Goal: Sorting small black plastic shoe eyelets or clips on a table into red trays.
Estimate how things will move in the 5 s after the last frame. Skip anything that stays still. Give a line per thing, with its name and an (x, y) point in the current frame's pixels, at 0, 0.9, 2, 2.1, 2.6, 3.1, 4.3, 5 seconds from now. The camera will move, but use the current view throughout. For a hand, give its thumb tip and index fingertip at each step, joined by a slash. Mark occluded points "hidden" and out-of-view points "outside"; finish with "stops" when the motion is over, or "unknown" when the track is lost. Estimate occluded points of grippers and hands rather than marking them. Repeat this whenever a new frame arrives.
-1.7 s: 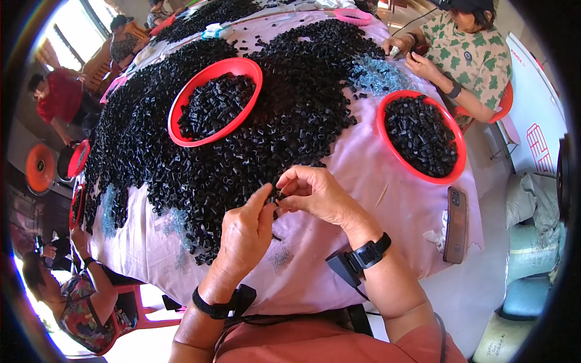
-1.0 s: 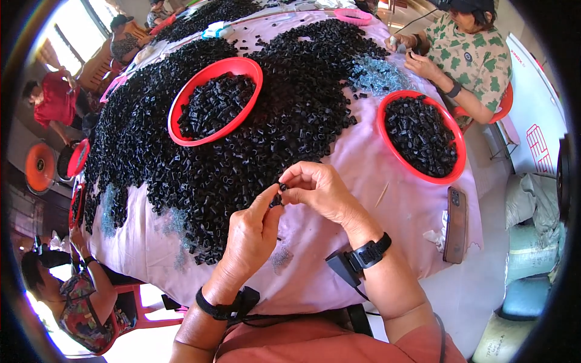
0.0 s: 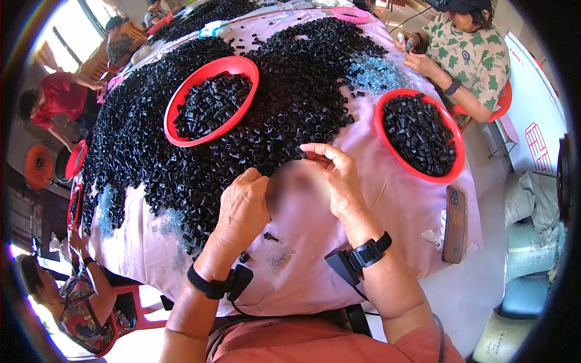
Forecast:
small black plastic cap: (305, 156) (311, 149) (282, 172) (282, 173) (282, 172) hidden hidden (280, 183)
left hand: (264, 194)/(270, 187) (266, 200)/(273, 191) (272, 169)/(275, 166) (273, 169)/(277, 168) (278, 179)/(278, 168) (290, 193)/(280, 174) (288, 194)/(282, 178) (284, 195)/(280, 175)
right hand: (300, 162)/(301, 147) (308, 152)/(310, 145) (285, 180)/(283, 163) (285, 180)/(283, 164) (285, 178)/(283, 160) (283, 180)/(284, 165) (282, 183)/(284, 172) (283, 185)/(281, 171)

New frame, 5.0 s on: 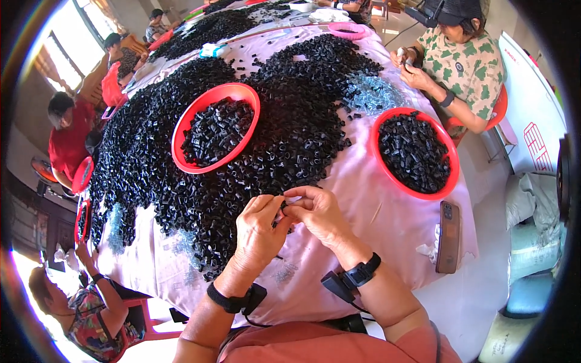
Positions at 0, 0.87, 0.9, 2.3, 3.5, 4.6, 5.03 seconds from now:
left hand: (288, 217)/(283, 199) (268, 206)/(272, 201) (269, 206)/(273, 202) (272, 207)/(277, 200) (288, 219)/(286, 204) (259, 198)/(261, 190) (275, 189)/(274, 179)
right hand: (286, 207)/(284, 194) (280, 218)/(280, 195) (279, 218)/(280, 195) (281, 210)/(279, 209) (284, 206)/(281, 210) (323, 173)/(317, 174) (322, 172)/(318, 172)

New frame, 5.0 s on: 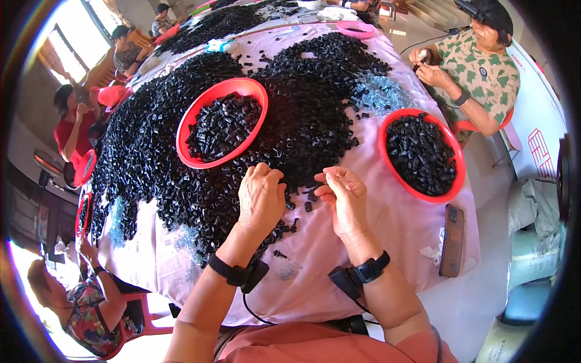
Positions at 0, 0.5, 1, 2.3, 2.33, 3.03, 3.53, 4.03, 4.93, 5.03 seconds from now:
small black plastic cap: hidden hidden (300, 192) (305, 188) (304, 188) (312, 187) hidden hidden hidden hidden
few black plastic clips: hidden hidden hidden (279, 223) (278, 223) (268, 222) (263, 228) (264, 234) (270, 238) (270, 238)
left hand: (280, 187)/(280, 177) (286, 206)/(285, 197) (278, 212)/(278, 208) (277, 225)/(277, 220) (278, 226)/(278, 220) (267, 226)/(265, 218) (263, 231)/(262, 223) (266, 237)/(262, 230) (271, 241)/(268, 234) (272, 240)/(269, 234)
right hand: (329, 171)/(325, 171) (307, 185)/(304, 183) (304, 191)/(298, 184) (308, 186)/(305, 182) (308, 187)/(305, 183) (313, 185)/(311, 180) (299, 200)/(299, 195) (308, 208)/(305, 198) (311, 200)/(308, 190) (313, 200)/(307, 191)

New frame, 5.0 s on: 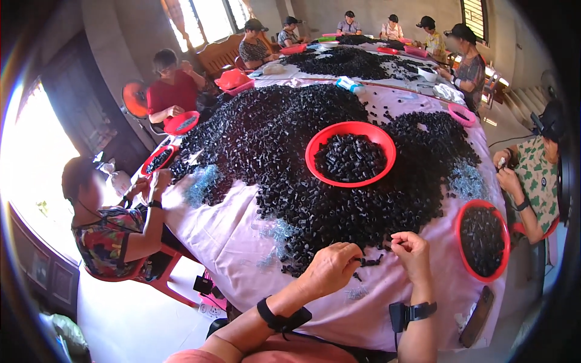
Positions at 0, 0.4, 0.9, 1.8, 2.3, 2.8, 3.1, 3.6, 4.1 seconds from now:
small black plastic cap: hidden (397, 246) (397, 247) (382, 245) (392, 238) (402, 233) (399, 232) (381, 249) (386, 243)
few black plastic clips: (358, 260) (355, 260) (353, 260) (357, 253) (358, 267) (372, 271) (354, 221) hidden hidden
left hand: (358, 262)/(359, 256) (354, 263)/(355, 257) (353, 264)/(353, 257) (355, 257)/(356, 250) (354, 269)/(357, 265) (367, 272)/(373, 268) (355, 226)/(359, 220) (344, 281)/(351, 278) (342, 226)/(346, 222)
right hand: (394, 246)/(393, 237) (394, 250)/(397, 242) (392, 251)/(396, 243) (379, 251)/(377, 239) (391, 240)/(389, 236) (400, 236)/(398, 228) (398, 236)/(397, 227) (380, 251)/(374, 251) (383, 245)/(379, 243)

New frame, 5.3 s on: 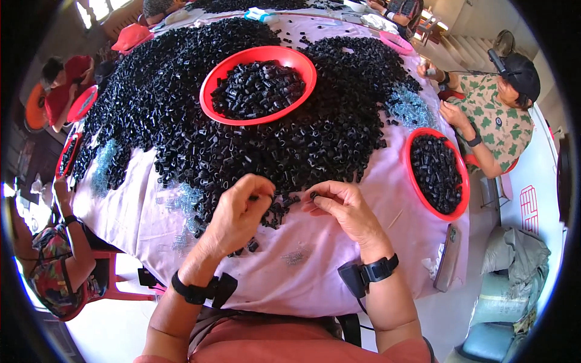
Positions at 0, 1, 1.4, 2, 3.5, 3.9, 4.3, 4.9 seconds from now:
small black plastic cap: (314, 195) (312, 191) (311, 192) (307, 196) (322, 185) (314, 190) (322, 186) (327, 189)
left hand: (262, 203)/(268, 194) (294, 205)/(297, 201) (293, 202)/(298, 195) (294, 196)/(299, 192) (273, 184)/(288, 166) (273, 206)/(290, 191) (276, 205)/(293, 188) (262, 204)/(276, 185)
right hand: (314, 200)/(305, 193) (318, 189)/(307, 187) (318, 189)/(311, 186) (310, 199)/(306, 191) (325, 188)/(319, 180) (317, 191)/(311, 186) (323, 189)/(320, 182) (329, 192)/(325, 184)

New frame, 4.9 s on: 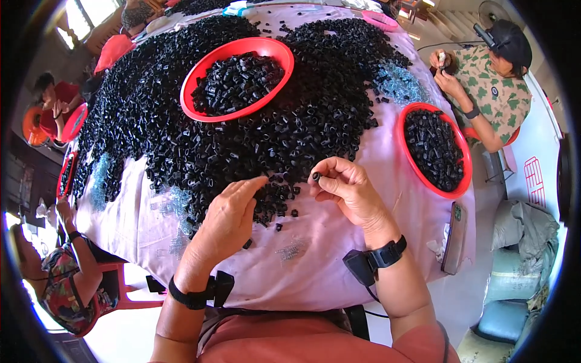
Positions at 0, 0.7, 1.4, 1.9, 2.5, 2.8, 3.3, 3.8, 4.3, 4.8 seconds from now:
small black plastic cap: (317, 176) (317, 174) (313, 173) (317, 168) (311, 175) (311, 178) (307, 186) (316, 176) stops
small black plastic pin: hidden hidden hidden (300, 189) (278, 190) (260, 201) (257, 209) (275, 219) (301, 227) (285, 218)
left hand: (250, 199)/(263, 178) (266, 206)/(280, 193) (269, 188)/(275, 183) (297, 190)/(298, 187) (284, 195)/(286, 186) (271, 201)/(272, 193) (269, 209)/(270, 201) (271, 222)/(272, 216) (295, 230)/(300, 219) (283, 220)/(285, 210)
right hand: (319, 179)/(314, 172) (317, 178)/(314, 172) (314, 175)/(308, 166) (319, 170)/(314, 162) (314, 176)/(308, 169) (312, 181)/(305, 177) (308, 187)/(302, 183) (315, 178)/(312, 176) stops

